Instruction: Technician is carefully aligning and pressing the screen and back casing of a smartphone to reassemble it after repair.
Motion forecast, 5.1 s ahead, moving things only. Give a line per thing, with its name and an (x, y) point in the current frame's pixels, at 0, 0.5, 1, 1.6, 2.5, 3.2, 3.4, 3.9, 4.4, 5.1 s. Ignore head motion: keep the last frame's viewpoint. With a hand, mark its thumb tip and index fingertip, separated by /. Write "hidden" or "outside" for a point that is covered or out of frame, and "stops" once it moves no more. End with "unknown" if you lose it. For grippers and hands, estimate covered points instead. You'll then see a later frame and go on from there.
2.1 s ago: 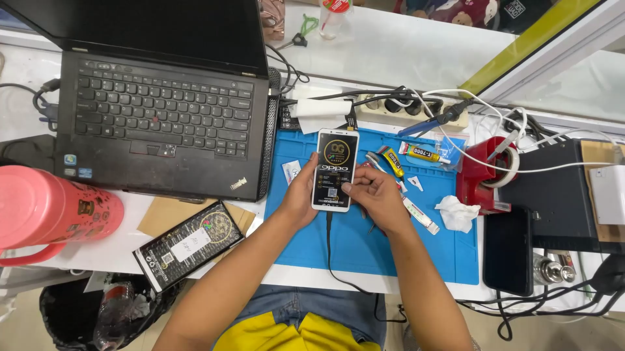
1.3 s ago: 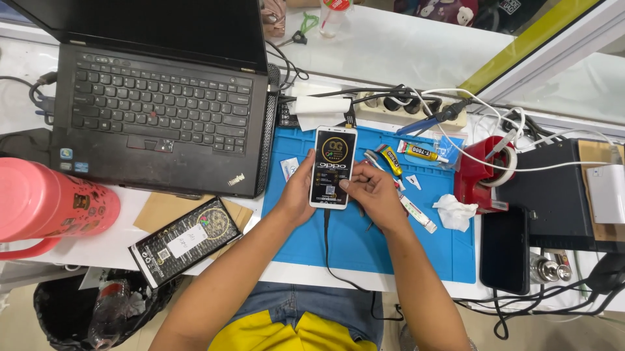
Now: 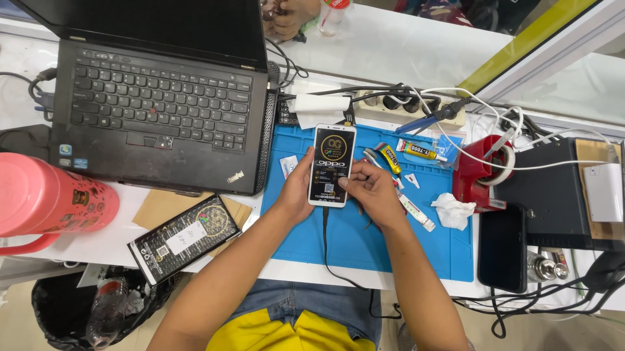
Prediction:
right hand: (338, 181)/(337, 174) (338, 181)/(337, 174) (353, 172)/(351, 171) (508, 259)/(527, 249) (461, 256)/(462, 250) (377, 198)/(373, 190) (357, 176)/(348, 170) (347, 172)/(331, 181) (347, 171)/(329, 173) (332, 181)/(327, 173)

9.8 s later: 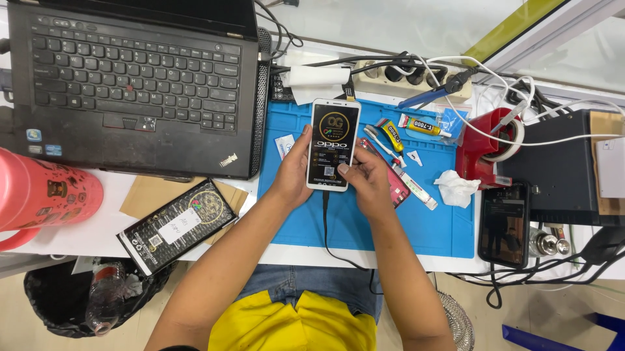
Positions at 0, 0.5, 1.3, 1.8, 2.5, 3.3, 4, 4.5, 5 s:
white Oppo smartphone: (333, 145) (333, 145) (331, 156) (335, 174) (328, 173) (330, 173) (328, 173) (328, 173) (328, 179)
printed screen protective film: (333, 145) (333, 145) (331, 156) (335, 174) (328, 173) (330, 172) (328, 172) (328, 172) (329, 177)
left hand: (309, 126)/(341, 128) (310, 127)/(340, 128) (308, 135)/(337, 136) (312, 172)/(326, 153) (309, 192)/(321, 151) (309, 189)/(318, 152) (313, 190)/(316, 155) (316, 190)/(315, 155) (317, 194)/(316, 161)
right hand: (339, 164)/(330, 152) (337, 165)/(329, 154) (332, 175)/(328, 162) (337, 193)/(332, 182) (331, 188)/(328, 174) (336, 189)/(329, 174) (335, 189)/(328, 174) (341, 183)/(350, 165) (347, 143)/(344, 144)

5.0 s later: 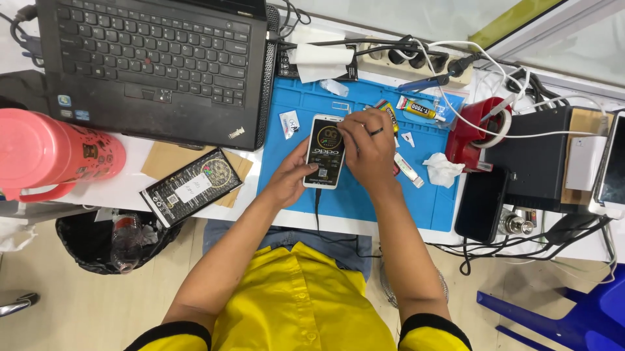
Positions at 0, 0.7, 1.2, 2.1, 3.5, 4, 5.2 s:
printed screen protective film: (325, 152) (319, 169) (334, 226) (80, 277) hidden hidden hidden
left hand: (314, 165)/(315, 135) (302, 152)/(312, 126) (303, 149)/(310, 127) (301, 148)/(307, 125) (304, 150)/(311, 128) (305, 154)/(316, 132) (305, 155)/(319, 131)
right hand: (342, 124)/(338, 125) (328, 189)/(326, 191) (366, 250)/(363, 252) (142, 302)/(135, 297) (344, 165)/(351, 143) (344, 165)/(336, 150) (350, 163)/(337, 153)

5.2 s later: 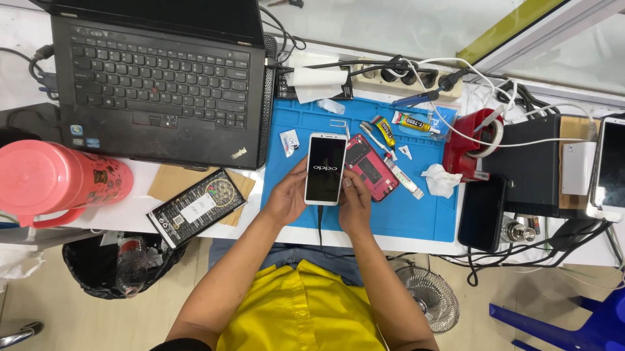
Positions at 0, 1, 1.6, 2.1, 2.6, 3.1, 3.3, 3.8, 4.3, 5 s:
right hand: (349, 180)/(336, 170) (349, 180)/(336, 171) (348, 180)/(336, 172) (348, 181)/(336, 172) (332, 141)/(327, 134) (330, 142)/(323, 141) (329, 142)/(323, 138) (329, 141)/(322, 141) (336, 139)/(323, 137) (359, 147)/(355, 130)

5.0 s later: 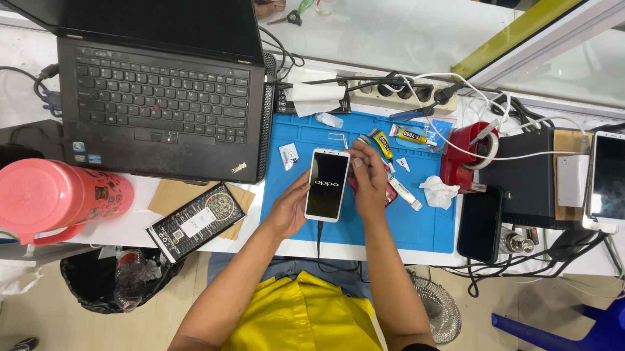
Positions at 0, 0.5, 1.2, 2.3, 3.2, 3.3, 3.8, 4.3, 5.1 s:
right hand: (357, 160)/(354, 143) (347, 180)/(341, 161) stops

